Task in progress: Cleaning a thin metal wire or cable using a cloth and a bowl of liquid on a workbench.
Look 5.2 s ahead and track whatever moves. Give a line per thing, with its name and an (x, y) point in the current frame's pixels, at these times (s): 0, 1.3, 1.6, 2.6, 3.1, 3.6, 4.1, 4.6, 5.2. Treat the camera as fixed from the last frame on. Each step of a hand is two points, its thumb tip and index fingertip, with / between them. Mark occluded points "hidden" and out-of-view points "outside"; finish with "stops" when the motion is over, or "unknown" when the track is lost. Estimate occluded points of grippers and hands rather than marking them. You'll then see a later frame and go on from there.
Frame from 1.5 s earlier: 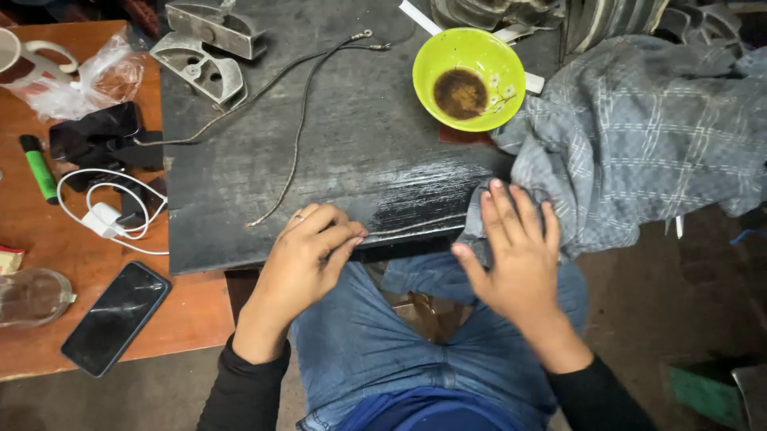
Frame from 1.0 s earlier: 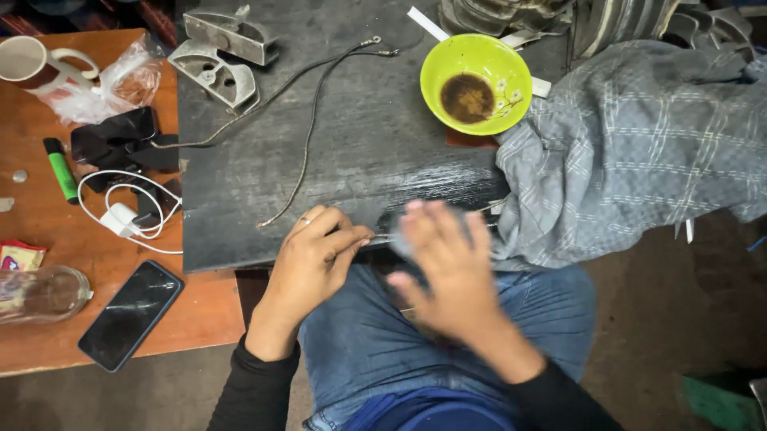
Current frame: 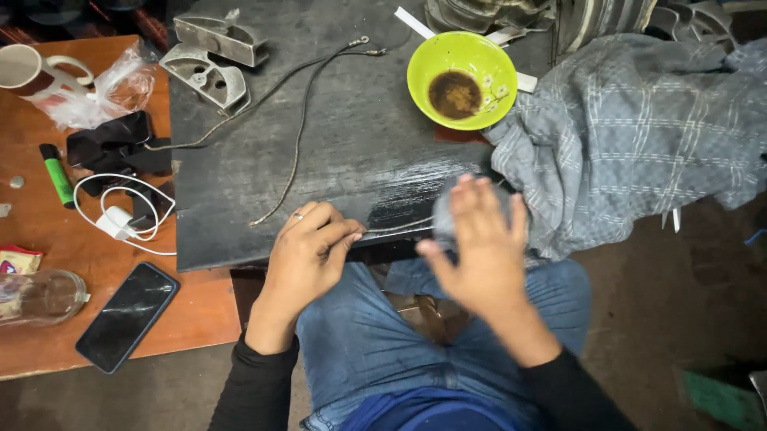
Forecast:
grey plaid cloth: (623, 141) (614, 141) (608, 139) (621, 146) (628, 137) (618, 145) (623, 146) (625, 131) (615, 127)
thin braided metal wire: (417, 223) (388, 231) (397, 228) (448, 206) (435, 207) (457, 200) (454, 204) (440, 217) (441, 204)
right hand: (420, 247)/(451, 191) (399, 270)/(407, 216) (415, 269)/(420, 215) (365, 290)/(375, 232) (479, 206)/(499, 169) (380, 276)/(393, 218) (369, 284)/(381, 223) (543, 218)/(533, 208) (540, 197)/(545, 184)

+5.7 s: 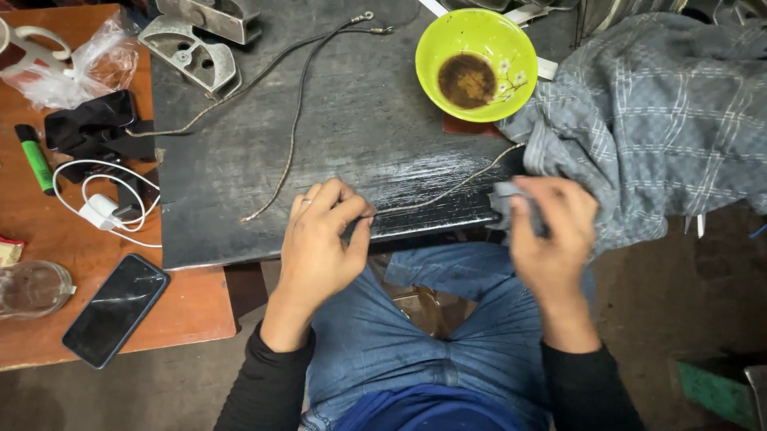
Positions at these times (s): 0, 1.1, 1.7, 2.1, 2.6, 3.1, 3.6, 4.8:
grey plaid cloth: (647, 125) (625, 125) (627, 140) (636, 131) (633, 137) (632, 137) (624, 130) (633, 133)
thin braided metal wire: (448, 193) (435, 197) (448, 184) (437, 194) (421, 205) (421, 208) (434, 200) (431, 202)
left hand: (369, 223)/(371, 221) (345, 231)/(349, 226) (349, 235)/(355, 227) (346, 236)/(353, 233) (345, 237)/(353, 234) (347, 238)/(356, 235) (346, 236)/(355, 235) (346, 237)/(349, 239)
right hand: (517, 193)/(515, 183) (478, 180)/(478, 165) (378, 234)/(370, 213) (459, 220)/(485, 159) (414, 250)/(419, 191) (419, 230)/(425, 181) (472, 172)/(470, 169) (466, 182)/(472, 194)

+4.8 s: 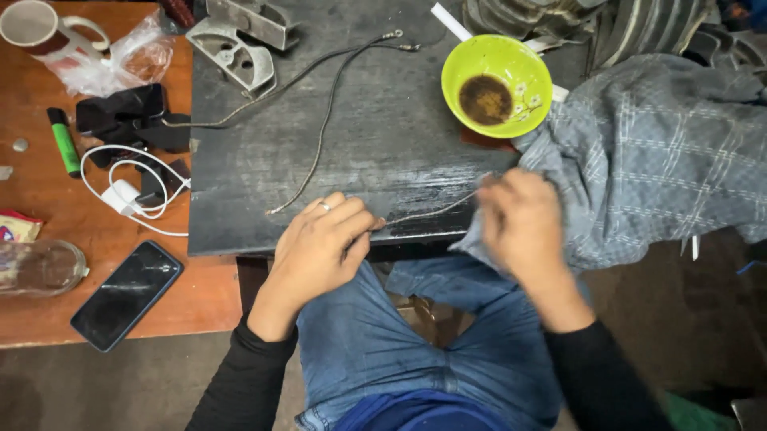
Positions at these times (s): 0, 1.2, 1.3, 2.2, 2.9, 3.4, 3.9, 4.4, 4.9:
grey plaid cloth: (641, 156) (651, 159) (651, 156) (659, 158) (650, 161) stops
thin braided metal wire: (451, 207) (430, 214) (452, 205) (458, 203) (462, 201) (449, 205) stops
right hand: (482, 192)/(487, 204) (448, 218)/(443, 192) (485, 200)/(486, 176) (503, 191)/(509, 178) (404, 235)/(406, 218) (484, 209)/(484, 176) (481, 189)/(481, 175) (397, 250)/(393, 219) (397, 259)/(409, 205)

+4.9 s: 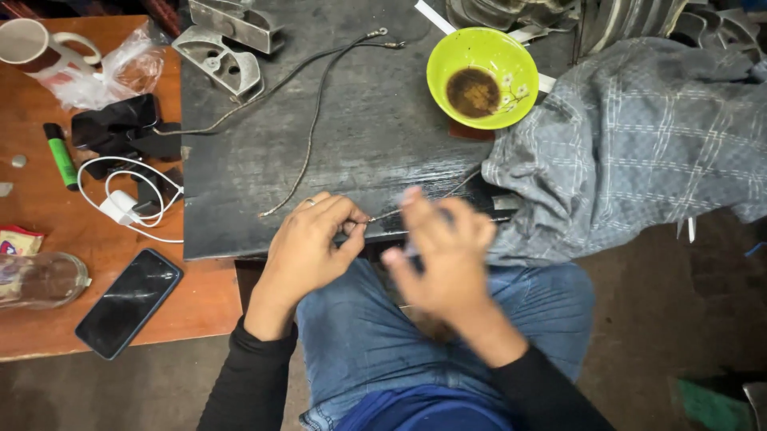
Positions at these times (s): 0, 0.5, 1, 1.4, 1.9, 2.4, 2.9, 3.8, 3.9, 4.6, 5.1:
grey plaid cloth: (630, 144) (622, 148) (611, 143) (610, 145) (641, 144) (651, 144) (643, 142) (614, 148) (619, 151) (612, 152) (610, 150)
thin braided metal wire: (443, 196) (441, 197) (434, 199) (432, 203) (434, 203) (436, 176) stops
left hand: (362, 231)/(358, 228) (363, 230)/(355, 231) (365, 231)/(359, 232) (364, 231)/(356, 232) (365, 230)/(364, 223) (357, 222)/(365, 218) (358, 210)/(363, 205) (356, 209)/(362, 205) (356, 210)/(362, 204) (358, 208)/(360, 204) (355, 206)/(356, 200)
right hand: (390, 256)/(399, 201) (355, 277)/(371, 204) (395, 280)/(397, 216) (377, 272)/(375, 212) (475, 231)/(476, 181) (534, 199)/(521, 178) (488, 191)/(477, 166) (374, 237)/(372, 202) (387, 236)/(377, 200) (370, 242)/(363, 190) (365, 246)/(361, 195)

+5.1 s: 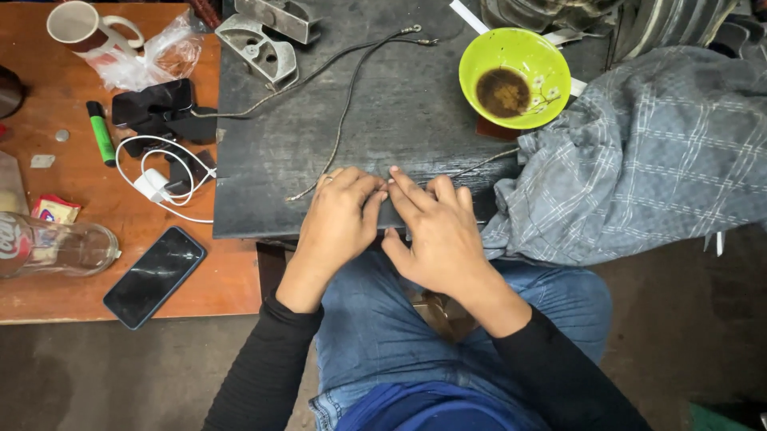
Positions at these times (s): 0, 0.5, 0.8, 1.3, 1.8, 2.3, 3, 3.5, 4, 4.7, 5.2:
grey plaid cloth: (645, 153) (649, 153) (646, 152) (637, 152) (629, 147) (630, 148) (643, 152) (666, 151) (659, 150) stops
thin braided metal wire: (458, 172) (461, 173) (467, 170) (471, 167) (465, 171) (467, 170) (483, 166) (457, 176) (476, 169) (475, 170) (482, 167)
right hand: (389, 235)/(389, 185) (428, 231)/(411, 200) (403, 192)/(397, 189) (406, 192)/(400, 191) (412, 199)/(400, 195) (417, 198)/(403, 195) (435, 194)/(421, 192) (513, 157)/(510, 160) (413, 188)/(410, 185) (410, 194)/(412, 198) (414, 202)/(407, 202)

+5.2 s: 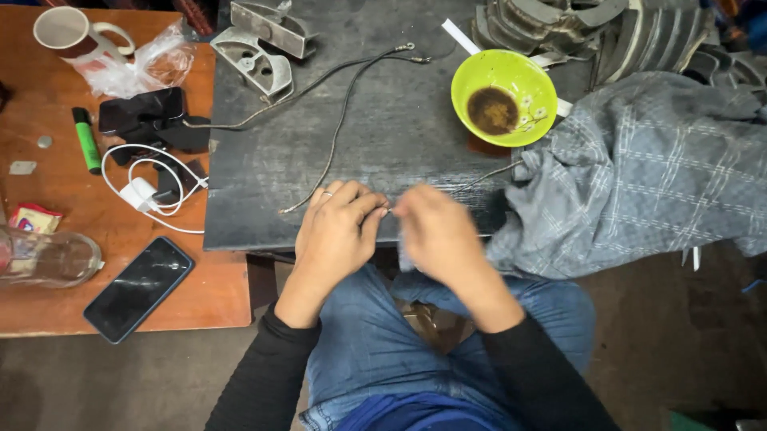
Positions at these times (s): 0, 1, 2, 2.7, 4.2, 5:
grey plaid cloth: (635, 172) (645, 171) (645, 172) (643, 169) (662, 174) (661, 171)
thin braided metal wire: (472, 182) (449, 194) (469, 189) (438, 200) (470, 191) (469, 195)
right hand: (405, 215)/(398, 215) (503, 176)/(503, 177) (405, 211)/(402, 216) (473, 197)/(467, 199) (374, 256)/(397, 210) (381, 276)/(409, 195)

